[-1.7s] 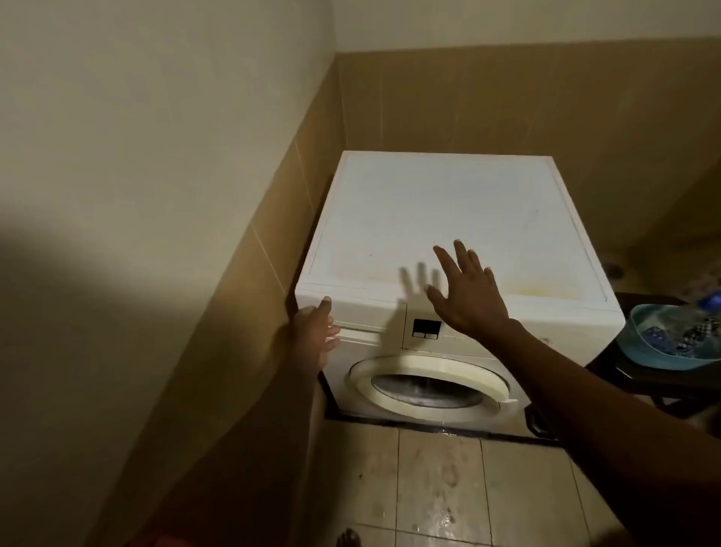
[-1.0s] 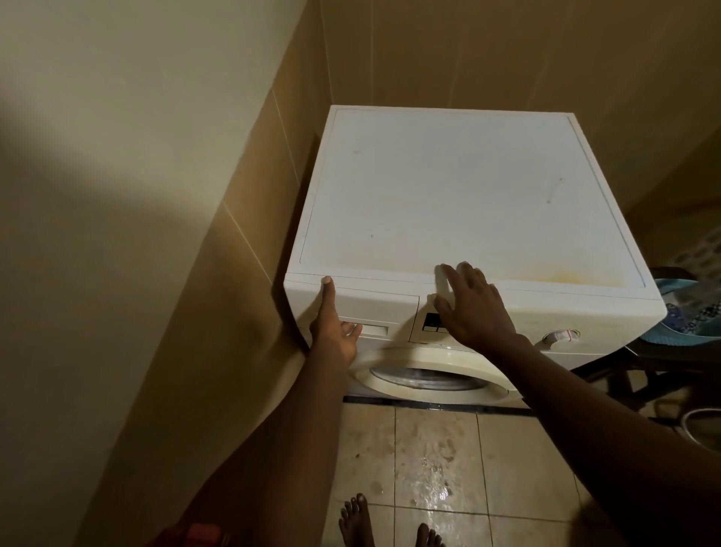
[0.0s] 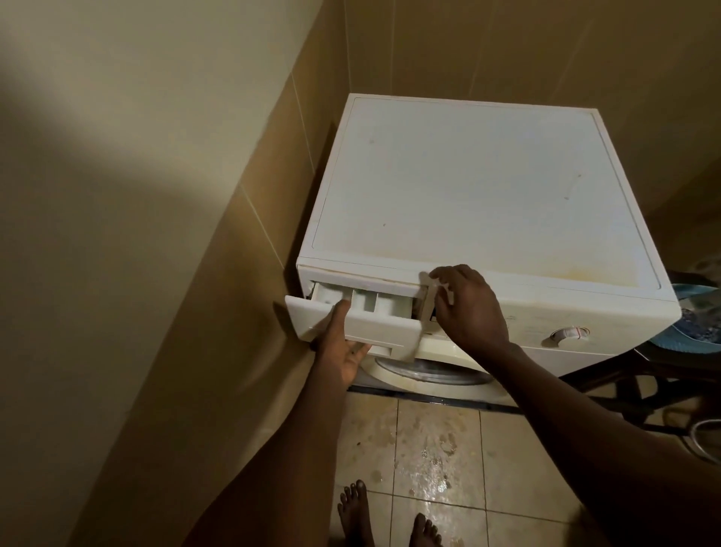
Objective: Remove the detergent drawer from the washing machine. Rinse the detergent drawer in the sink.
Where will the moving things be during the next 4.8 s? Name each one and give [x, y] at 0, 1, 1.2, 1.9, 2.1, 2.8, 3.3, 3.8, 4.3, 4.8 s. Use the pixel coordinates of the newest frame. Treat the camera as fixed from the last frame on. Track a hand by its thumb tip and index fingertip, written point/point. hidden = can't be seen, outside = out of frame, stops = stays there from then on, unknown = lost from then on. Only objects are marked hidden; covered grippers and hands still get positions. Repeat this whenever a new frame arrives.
white detergent drawer with blue insert: [358, 316] [354, 342] [353, 344] [354, 350] [354, 370] [511, 489] outside hidden hidden hidden
left hand: [355, 305]/[342, 316] [349, 364]/[335, 366] [348, 365]/[335, 365] [347, 383]/[336, 384] [337, 408]/[334, 407] [465, 528]/[456, 500] outside unknown
right hand: [441, 292]/[434, 274] [369, 341]/[361, 300] [369, 342]/[361, 303] [365, 355]/[358, 323] [364, 367]/[357, 338] [590, 461]/[602, 444] outside unknown

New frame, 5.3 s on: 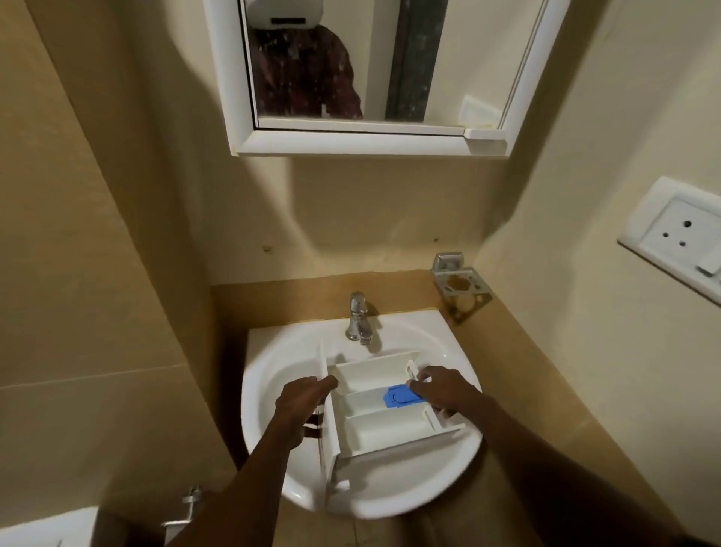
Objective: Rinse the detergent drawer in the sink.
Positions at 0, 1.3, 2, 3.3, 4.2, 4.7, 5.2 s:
white detergent drawer with blue insert: [380, 408] [368, 383] [371, 389] stops
left hand: [339, 384]/[330, 398] [325, 373]/[319, 369] [325, 389]/[326, 383] [334, 384]/[323, 388] [333, 388]/[325, 391] [337, 386]/[327, 388] [331, 388]/[321, 388]
right hand: [409, 380]/[420, 383] [375, 301]/[373, 309] [374, 364]/[377, 367] [354, 379]/[352, 385] [352, 370]/[353, 371] [348, 371]/[353, 365] [362, 359]/[369, 360]

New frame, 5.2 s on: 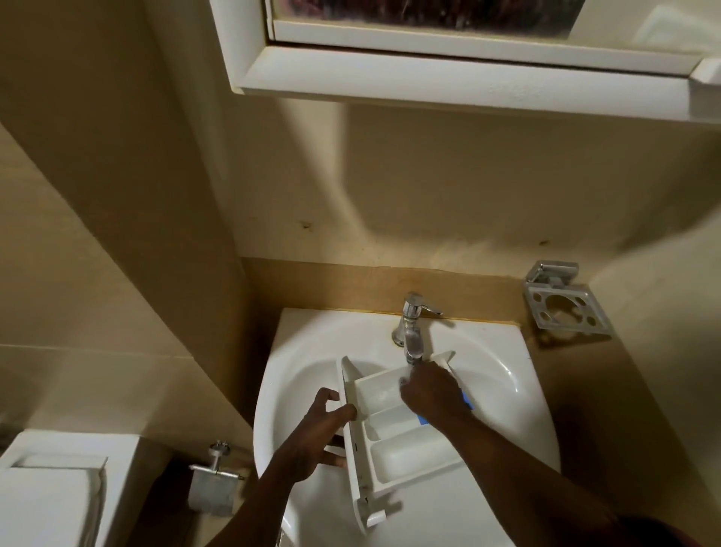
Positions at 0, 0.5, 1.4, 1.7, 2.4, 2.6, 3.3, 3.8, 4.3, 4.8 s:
white detergent drawer with blue insert: [406, 426] [409, 428] [409, 427] [412, 434] [413, 435] [418, 428] [420, 447] [410, 445] [395, 430] [389, 429]
left hand: [359, 412]/[348, 404] [362, 413]/[350, 404] [364, 410]/[352, 394] [369, 409]/[355, 399] [367, 412]/[352, 397] [365, 413]/[353, 397] [332, 364]/[331, 401] [378, 429]/[375, 413] [352, 423]/[353, 403] [347, 424]/[344, 396]
right hand: [405, 374]/[414, 375] [414, 369]/[422, 371] [410, 378]/[417, 380] [377, 401]/[371, 393] [381, 397]/[378, 367] [446, 369]/[447, 346] [426, 375]/[430, 362] [388, 376]/[393, 375] [429, 383]/[423, 372] [413, 381]/[420, 372]

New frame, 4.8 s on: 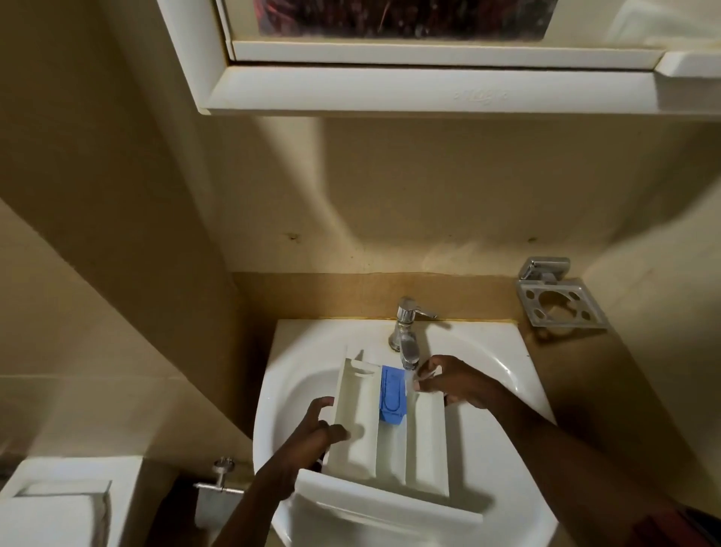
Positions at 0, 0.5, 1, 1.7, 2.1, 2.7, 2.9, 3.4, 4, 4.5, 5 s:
white detergent drawer with blue insert: [390, 438] [379, 432] [377, 419] [374, 417] [373, 417] [376, 418] [374, 414] [371, 415] [383, 421] [414, 429] [405, 425]
left hand: [346, 435]/[342, 407] [338, 420]/[327, 414] [339, 414]/[326, 399] [335, 407]/[325, 392] [342, 406]/[329, 393] [339, 408]/[328, 387] [336, 404]/[325, 385] [336, 403]/[323, 384] [344, 413]/[330, 391] [392, 414]/[357, 390] [373, 397]/[345, 384]
right hand: [411, 386]/[418, 377] [404, 388]/[413, 372] [411, 420]/[414, 404] [395, 414]/[408, 388] [394, 421]/[408, 373] [402, 426]/[411, 374] [420, 386]/[426, 379] [396, 436]/[374, 425] [419, 397]/[428, 392] [446, 390]/[449, 375] [442, 393]/[444, 379]

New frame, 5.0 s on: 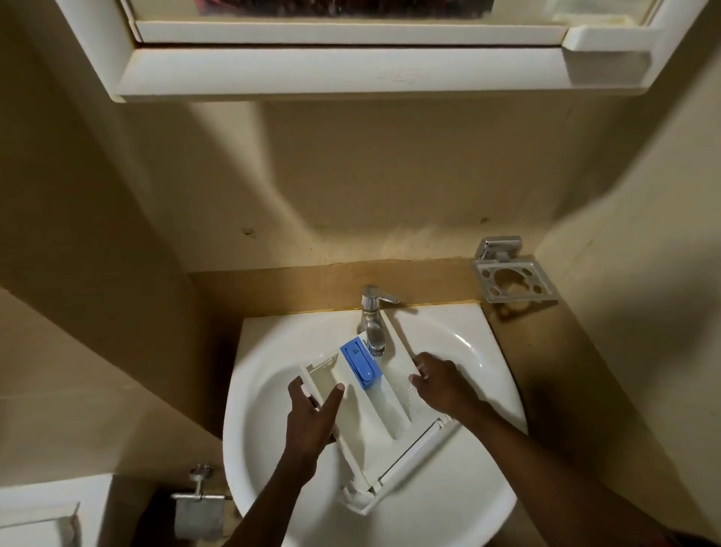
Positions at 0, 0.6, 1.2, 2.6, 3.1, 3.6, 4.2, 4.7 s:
white detergent drawer with blue insert: [376, 411] [374, 411] [380, 416] [376, 425] [363, 428] [357, 414] [361, 408] [360, 407]
left hand: [342, 386]/[314, 377] [329, 382]/[309, 380] [335, 384]/[318, 394] [327, 392]/[311, 378] [310, 376]/[314, 385] [333, 387]/[319, 380] [340, 378]/[326, 365] [343, 371]/[330, 355]
right hand: [411, 376]/[413, 363] [376, 394]/[368, 395] [402, 409]/[389, 418] [405, 385]/[411, 386] [392, 375]/[390, 371] [392, 362]/[386, 360] [407, 381]/[396, 381] [419, 402]/[411, 409]

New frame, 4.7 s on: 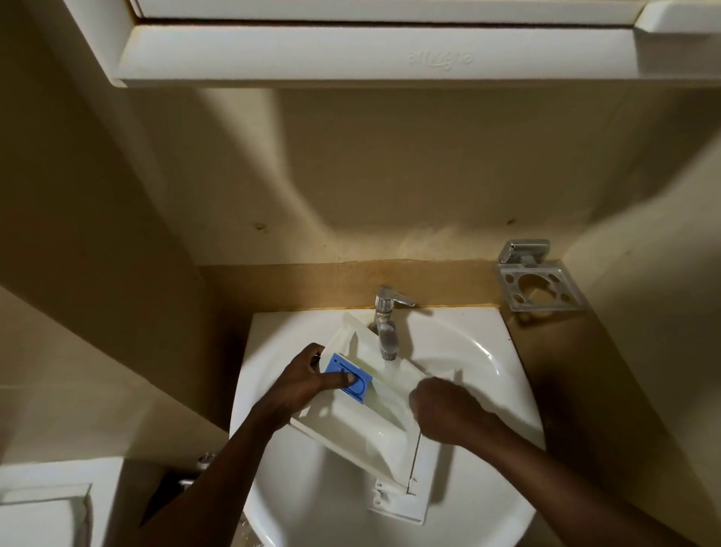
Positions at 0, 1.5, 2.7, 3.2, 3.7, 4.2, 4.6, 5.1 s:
white detergent drawer with blue insert: [370, 413] [386, 422] [375, 415] [371, 412] [368, 418] [364, 425] [354, 422] [338, 431]
left hand: [354, 374]/[340, 357] [359, 383]/[347, 376] [354, 373]/[334, 355] [346, 378]/[326, 360] [345, 381]/[319, 367] [339, 396]/[309, 378] [318, 399]/[298, 388] [312, 390]/[274, 378]
right hand: [432, 410]/[423, 416] [414, 387]/[404, 397] [415, 402]/[403, 409] [398, 474]/[399, 465] [421, 440]/[407, 406] [427, 394]/[427, 383] [423, 378]/[420, 381] [392, 383]/[389, 380]

